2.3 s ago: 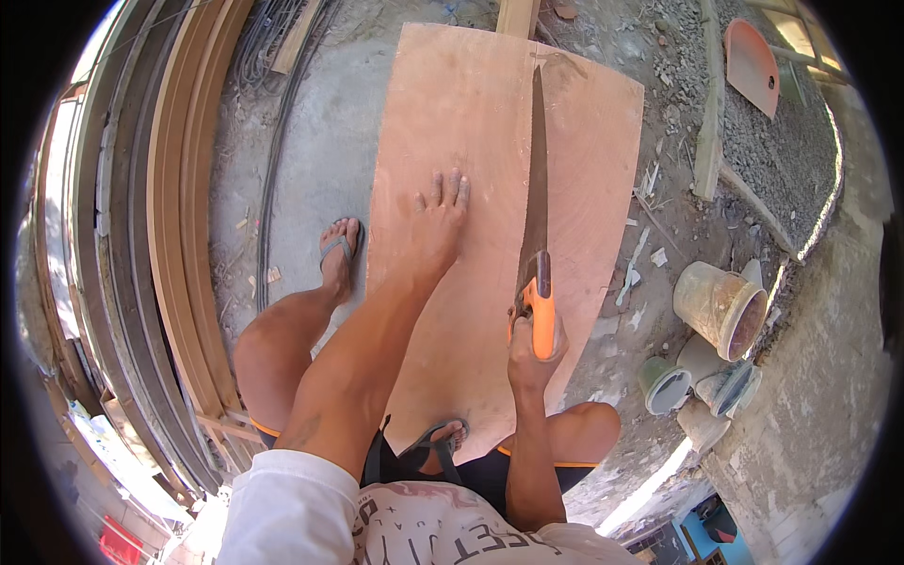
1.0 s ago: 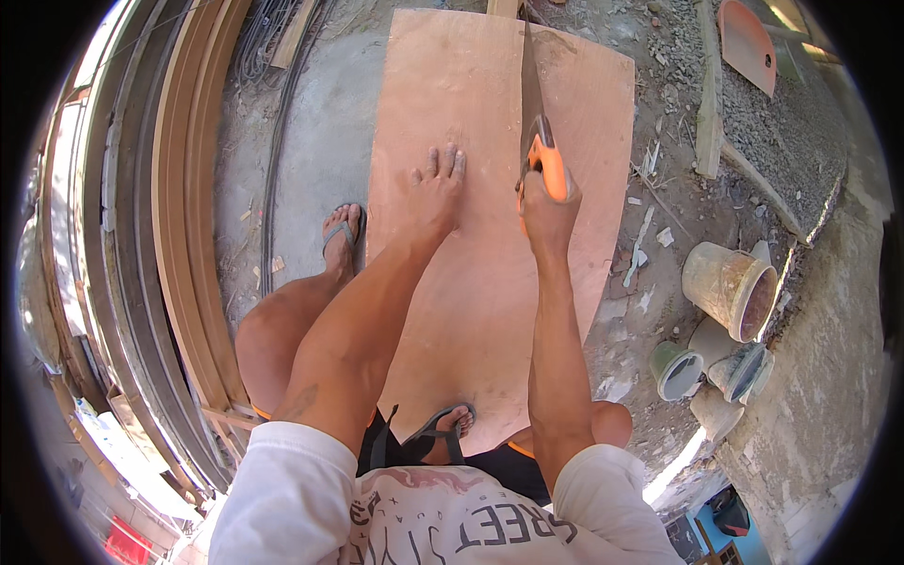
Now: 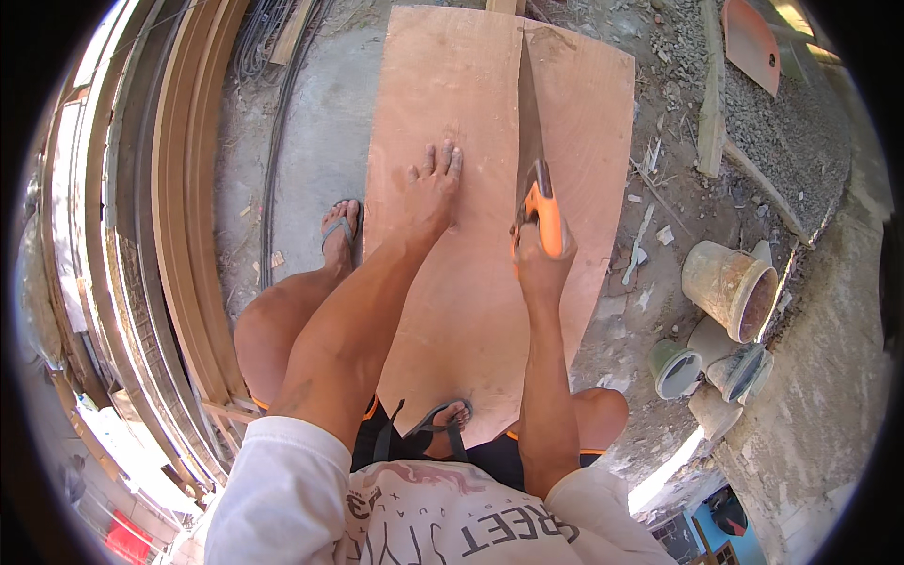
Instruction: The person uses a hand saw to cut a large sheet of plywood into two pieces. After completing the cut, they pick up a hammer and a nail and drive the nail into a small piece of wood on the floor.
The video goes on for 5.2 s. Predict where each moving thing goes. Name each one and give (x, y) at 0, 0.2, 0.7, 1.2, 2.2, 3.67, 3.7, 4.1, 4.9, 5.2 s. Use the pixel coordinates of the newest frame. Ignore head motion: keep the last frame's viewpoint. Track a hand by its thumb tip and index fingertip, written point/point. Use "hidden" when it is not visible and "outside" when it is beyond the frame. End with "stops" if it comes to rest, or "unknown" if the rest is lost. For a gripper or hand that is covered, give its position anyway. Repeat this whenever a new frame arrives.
hand saw with orange handle: (534, 162) (531, 218) (529, 228) (527, 226) (532, 195) (531, 220) (534, 188) (530, 239) (514, 324) (525, 223)
right hand: (531, 227)/(527, 217) (527, 308)/(525, 287) (518, 311)/(524, 283) (517, 307)/(523, 279) (527, 270)/(526, 254) (522, 295)/(522, 284) (526, 256)/(525, 252) (523, 317)/(522, 298) (506, 394)/(515, 364) (516, 297)/(517, 277)

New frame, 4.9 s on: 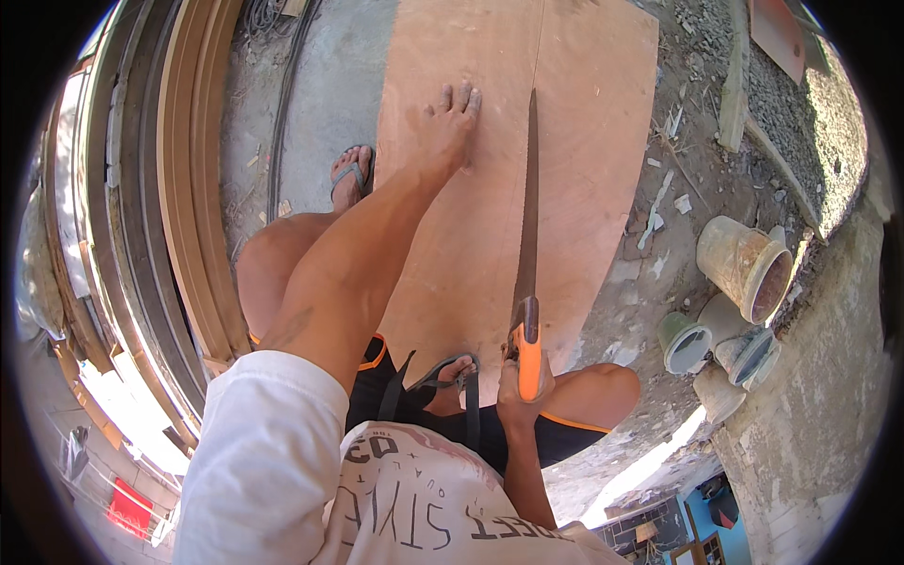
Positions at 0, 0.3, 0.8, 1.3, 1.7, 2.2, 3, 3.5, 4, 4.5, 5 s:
hand saw with orange handle: (528, 268) (542, 165) (540, 188) (533, 221) (530, 191) (538, 207) (530, 196) (546, 137) (552, 127) (557, 117) (573, 102)
large plywood sheet: (501, 162) (501, 162) (501, 162) (501, 162) (501, 162) (501, 162) (501, 162) (486, 181) (502, 178) stops
left hand: (461, 166)/(473, 90) (468, 172)/(483, 98) (463, 162)/(477, 85) (459, 157)/(474, 81) (454, 166)/(468, 91) (461, 146)/(475, 82) (442, 163)/(374, 125) (389, 149)/(400, 170) (421, 126)/(393, 99) (491, 120)/(487, 87) (498, 129)/(495, 98)
right hand: (518, 343)/(528, 311) (532, 240)/(532, 220) (531, 264)/(529, 254) (519, 302)/(520, 287) (516, 267)/(517, 257) (529, 258)/(528, 247) (510, 244)/(513, 235) (528, 185)/(529, 184) (539, 119)/(537, 118) (547, 148)/(547, 153) (564, 154)/(560, 157)

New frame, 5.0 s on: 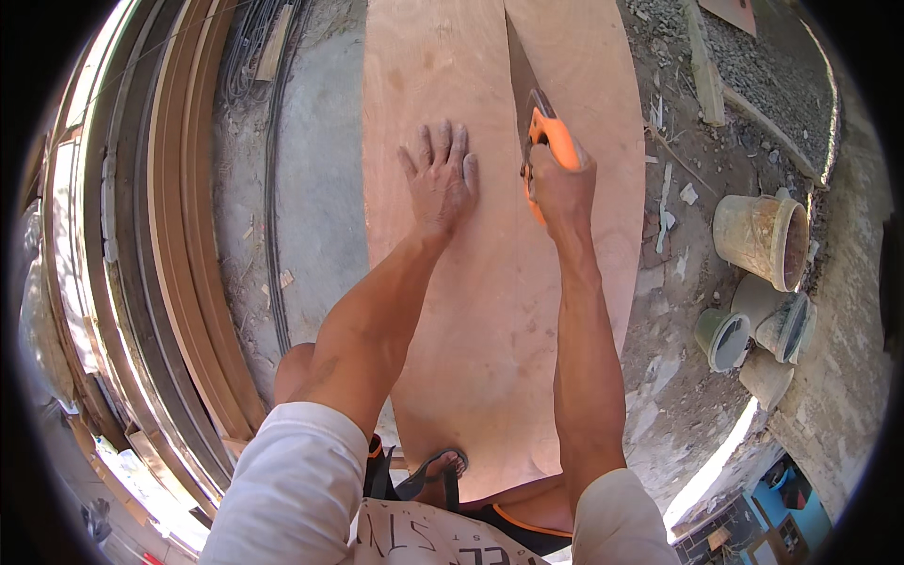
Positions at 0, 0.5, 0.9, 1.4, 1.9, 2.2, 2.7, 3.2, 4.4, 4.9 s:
hand saw with orange handle: (534, 102) (531, 86) (517, 150) (517, 140) (519, 144) (532, 288) (530, 298) (530, 293) (522, 190) (520, 205)
right hand: (542, 158)/(538, 162) (538, 144)/(534, 147) (531, 232)/(527, 223) (528, 218)/(523, 205) (529, 215)/(526, 208) (533, 375)/(538, 337) (531, 380)/(535, 344) (535, 396)/(535, 359) (526, 273)/(525, 262) (523, 292)/(521, 277)

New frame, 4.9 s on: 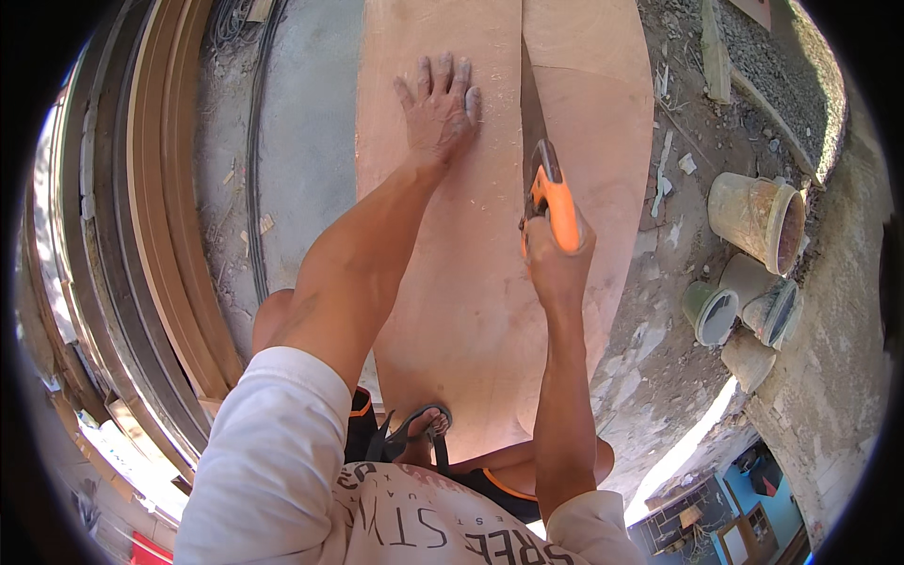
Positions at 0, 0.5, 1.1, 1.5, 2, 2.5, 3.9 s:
hand saw with orange handle: (540, 144) (532, 169) (531, 284) (527, 214) (529, 244) (530, 251) (527, 257)
right hand: (534, 236)/(533, 220) (523, 257)/(524, 252) (523, 390)/(527, 357) (520, 305)/(519, 293) (521, 333)/(520, 316) (526, 346)/(523, 326) (518, 349)/(517, 329)

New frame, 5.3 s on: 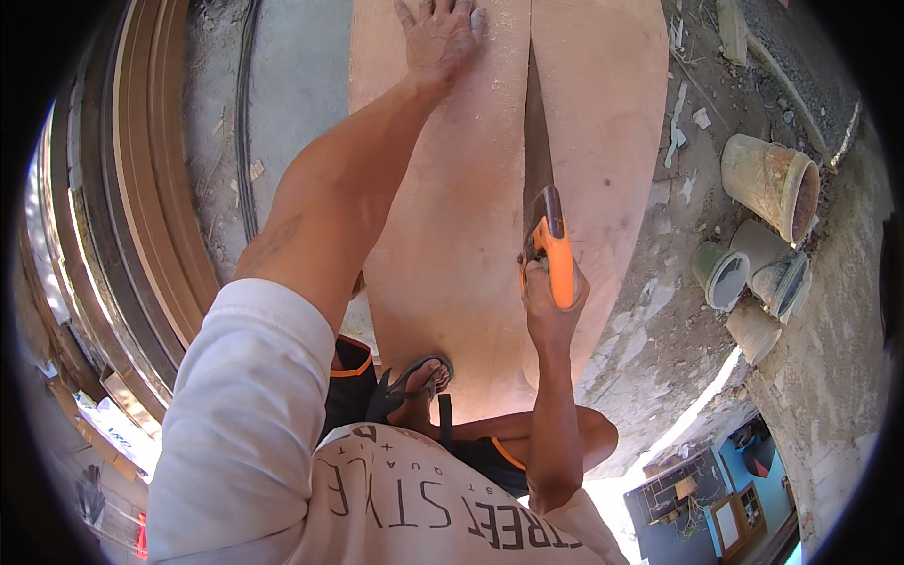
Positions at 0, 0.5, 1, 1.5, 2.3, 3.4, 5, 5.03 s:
hand saw with orange handle: (541, 181) (533, 224) (531, 259) (530, 277) (520, 214) (533, 210) hidden hidden
large plywood sheet: (504, 116) (504, 116) (504, 116) (504, 116) (504, 116) (474, 249) stops
left hand: (480, 14)/outside (471, 17)/outside (474, 10)/outside (476, 11)/outside (465, 24)/outside (361, 110)/(370, 135) (401, 67)/(381, 58) (401, 70)/(381, 61)
right hand: (530, 276)/(528, 261) (527, 325)/(527, 303) (518, 354)/(519, 336) (520, 369)/(521, 351) (504, 288)/(506, 275) (509, 257)/(512, 244) (537, 62)/(544, 64) (536, 62)/(543, 64)

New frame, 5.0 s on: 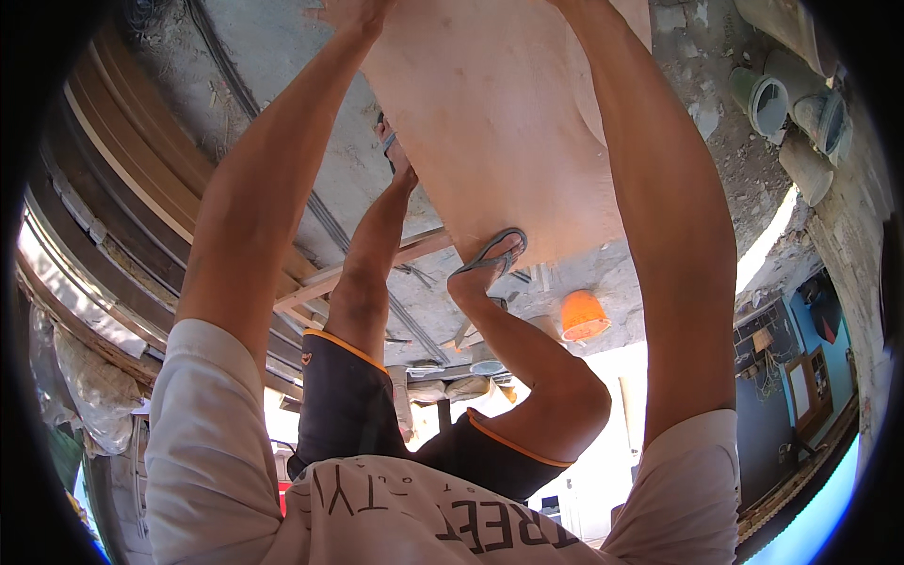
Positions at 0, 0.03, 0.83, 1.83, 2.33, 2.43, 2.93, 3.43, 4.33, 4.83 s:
hand saw with orange handle: hidden hidden hidden (569, 18) (577, 24) outside outside outside (582, 54) (575, 51)
large plywood sheet: (494, 92) (496, 93) outside stops
left hand: outside outside outside (449, 7)/outside stops
right hand: outside outside outside (596, 105)/(589, 82) (602, 103)/(593, 73) (573, 9)/(565, 0) (572, 30)/(568, 25) (573, 55)/(565, 36) (601, 129)/(594, 104) (593, 122)/(586, 106)

